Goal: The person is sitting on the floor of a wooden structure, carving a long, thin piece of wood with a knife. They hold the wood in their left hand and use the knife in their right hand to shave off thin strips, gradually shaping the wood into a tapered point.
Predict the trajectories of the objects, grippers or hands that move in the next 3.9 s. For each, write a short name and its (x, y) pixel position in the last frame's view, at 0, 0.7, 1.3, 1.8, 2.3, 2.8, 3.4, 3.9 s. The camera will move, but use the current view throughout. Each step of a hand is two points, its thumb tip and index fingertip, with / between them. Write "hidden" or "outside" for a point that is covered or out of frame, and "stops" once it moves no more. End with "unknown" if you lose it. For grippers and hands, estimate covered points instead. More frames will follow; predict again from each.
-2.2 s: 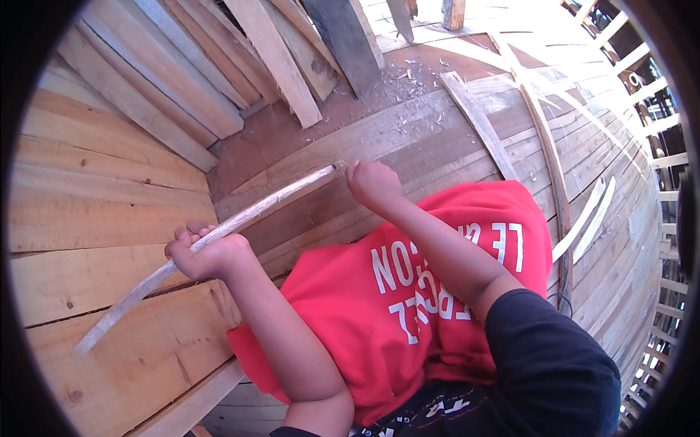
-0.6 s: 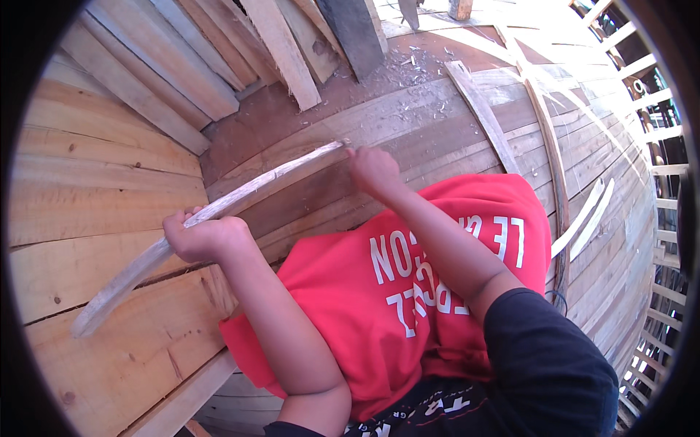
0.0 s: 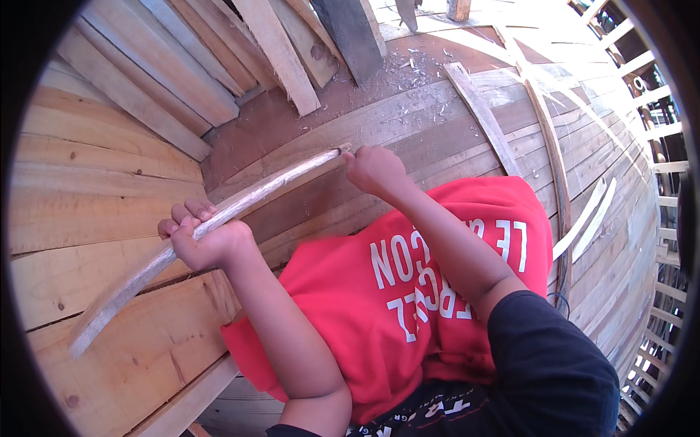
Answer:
thin dark-bladed knife: (342, 153) (331, 158) (350, 148) (352, 147) (342, 153) (346, 150) (353, 147) (328, 142)

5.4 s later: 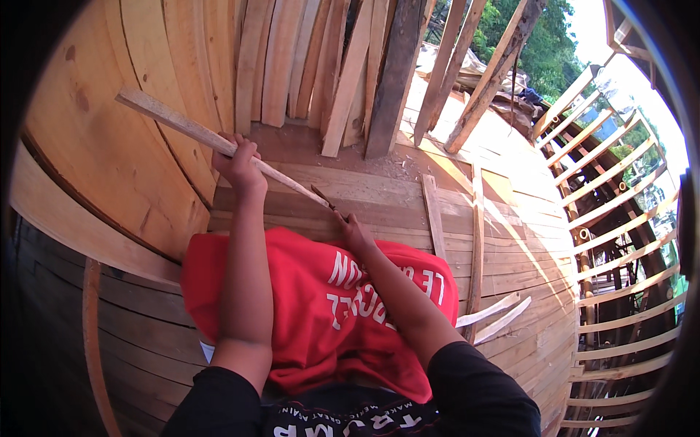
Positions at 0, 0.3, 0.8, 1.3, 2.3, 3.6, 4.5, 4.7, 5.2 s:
long tapered wooden stick: (232, 151) (227, 151) (226, 154) (219, 157) (202, 164) (225, 159) stops
thin dark-bladed knife: (328, 203) (373, 194) (379, 193) (372, 195) (334, 197) (372, 220) (392, 212) (365, 213) (355, 218)
left hand: (249, 143)/(232, 148) (251, 145)/(238, 148) (245, 146)/(235, 148) (231, 147)/(218, 154) (217, 146)/(199, 157) (236, 138)/(223, 149) (235, 145)/(221, 153) stops
right hand: (351, 229)/(341, 206) (371, 228)/(372, 203) (372, 227)/(377, 204) (365, 230)/(371, 208) (341, 233)/(340, 210) (408, 234)/(393, 215) (404, 239)/(394, 218) (392, 238)/(377, 221) (384, 240)/(368, 225)

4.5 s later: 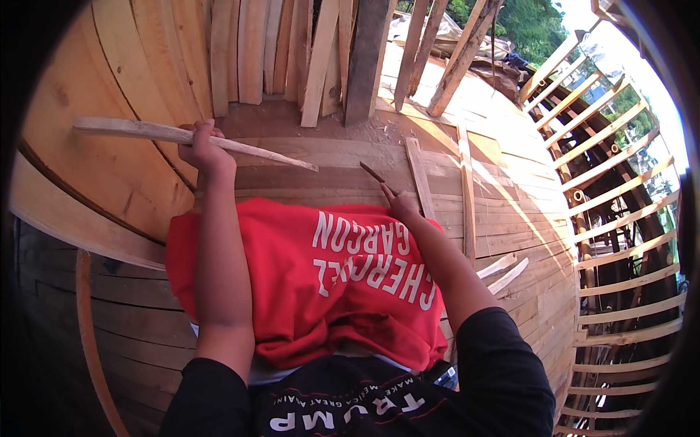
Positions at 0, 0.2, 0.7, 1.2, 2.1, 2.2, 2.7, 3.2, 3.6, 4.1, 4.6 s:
long tapered wooden stick: (202, 140) (200, 139) (199, 139) (199, 140) (208, 135) (208, 137) (228, 132) (239, 122) (246, 121) (263, 121) (262, 127)
thin dark-bladed knife: (376, 177) (348, 180) (338, 187) (351, 183) (366, 177) (378, 172) (364, 164) (317, 174) (312, 174) (321, 175) (297, 163)
left hand: (208, 122)/(195, 131) (205, 121)/(193, 131) (204, 119)/(196, 131) (208, 120)/(196, 128) (216, 117)/(205, 128) (217, 119)/(205, 128) (239, 118)/(226, 128) (259, 115)/(243, 115) (263, 116)/(249, 114) (282, 119)/(266, 113) (278, 121)/(259, 118)
right hand: (391, 204)/(379, 184) (378, 203)/(361, 188) (370, 206)/(352, 192) (379, 206)/(369, 182) (381, 207)/(381, 180) (384, 206)/(387, 180) (359, 160)/(357, 167) (326, 180)/(326, 194) (319, 184)/(323, 186) (332, 177)/(332, 191) (323, 168)/(321, 182)

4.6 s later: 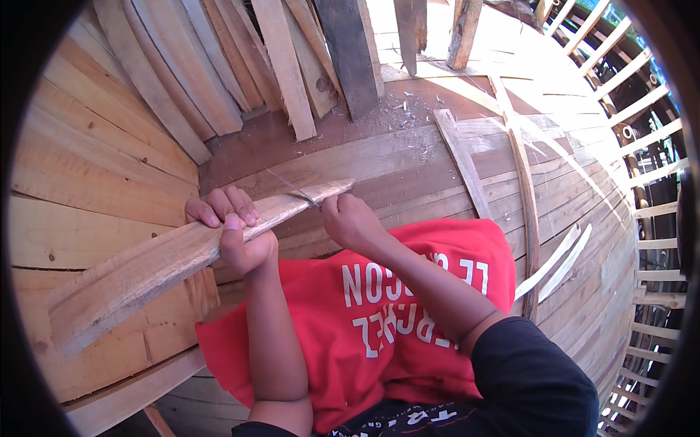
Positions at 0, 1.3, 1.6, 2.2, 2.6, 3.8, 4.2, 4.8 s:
thin dark-bladed knife: (306, 198) (346, 186) (342, 186) (344, 183) (341, 189) (338, 189) (350, 186) (354, 187)
left hand: (236, 215)/(212, 217) (239, 217)/(218, 217) (236, 212)/(213, 216) (230, 211)/(213, 212) (224, 220)/(208, 219) (222, 212)/(209, 214) (205, 210)/(200, 222) (190, 208)/(195, 226)
right hand: (339, 197)/(343, 209) (360, 188)/(364, 202) (361, 186)/(367, 197) (362, 183)/(367, 197) (360, 184)/(367, 198) (360, 187)/(365, 199) (363, 185)/(365, 198) (348, 192)/(361, 208)

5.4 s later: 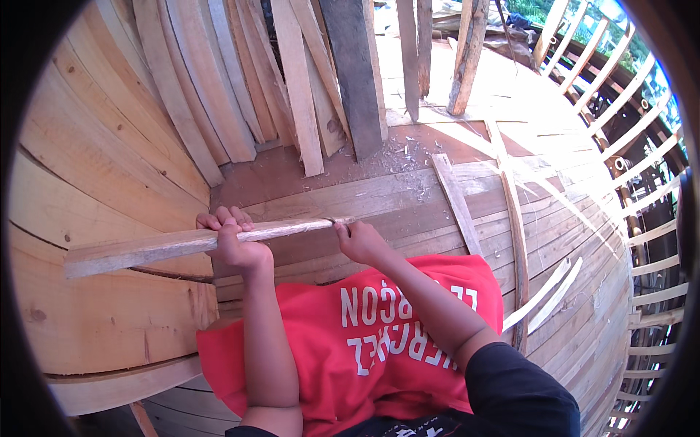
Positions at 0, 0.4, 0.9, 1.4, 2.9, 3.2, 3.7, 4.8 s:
long tapered wooden stick: (219, 237) (229, 229) (230, 202) (282, 188) (250, 232) (246, 237) (255, 237) (277, 243)
thin dark-bladed knife: (332, 222) (355, 215) (421, 195) (424, 198) (362, 226) (334, 230) (360, 215) (365, 218)
left hand: (231, 221)/(217, 226) (248, 215)/(231, 221) (258, 196)/(236, 192) (319, 176)/(282, 174) (280, 216)/(275, 215) (252, 221)/(257, 222) (263, 229)/(264, 233) (298, 244)/(293, 237)
right hand: (338, 223)/(349, 237) (355, 214)/(361, 225) (422, 201)/(411, 221) (421, 189)/(424, 201) (370, 227)/(375, 243) (354, 234)/(361, 250) (377, 215)/(381, 235) (377, 212)/(380, 226)

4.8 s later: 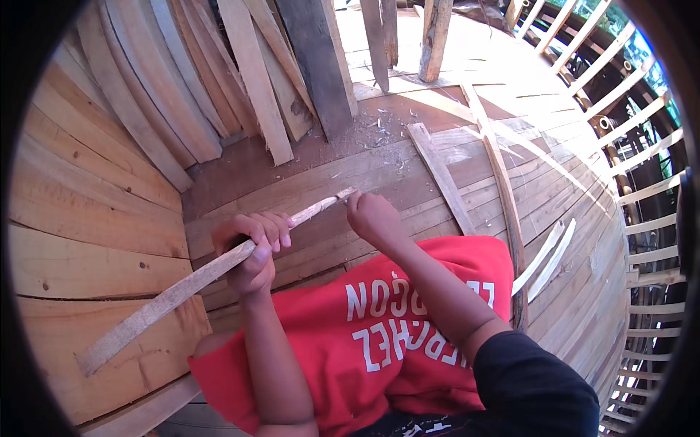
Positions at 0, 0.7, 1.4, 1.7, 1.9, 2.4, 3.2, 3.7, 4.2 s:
long tapered wooden stick: (243, 251) (239, 251) (220, 230) (215, 232) (213, 233) (215, 230) (223, 231) (220, 231) (224, 225)
thin dark-bladed knife: (342, 200) (330, 205) (340, 185) (342, 187) (339, 190) (348, 189) (329, 197) (330, 196) (357, 192)
left hand: (265, 249)/(260, 241) (259, 247)/(256, 241) (238, 217)/(221, 192) (225, 214)/(194, 191) (214, 213)/(193, 207) (212, 201)/(204, 209) (244, 202)/(222, 215) stops

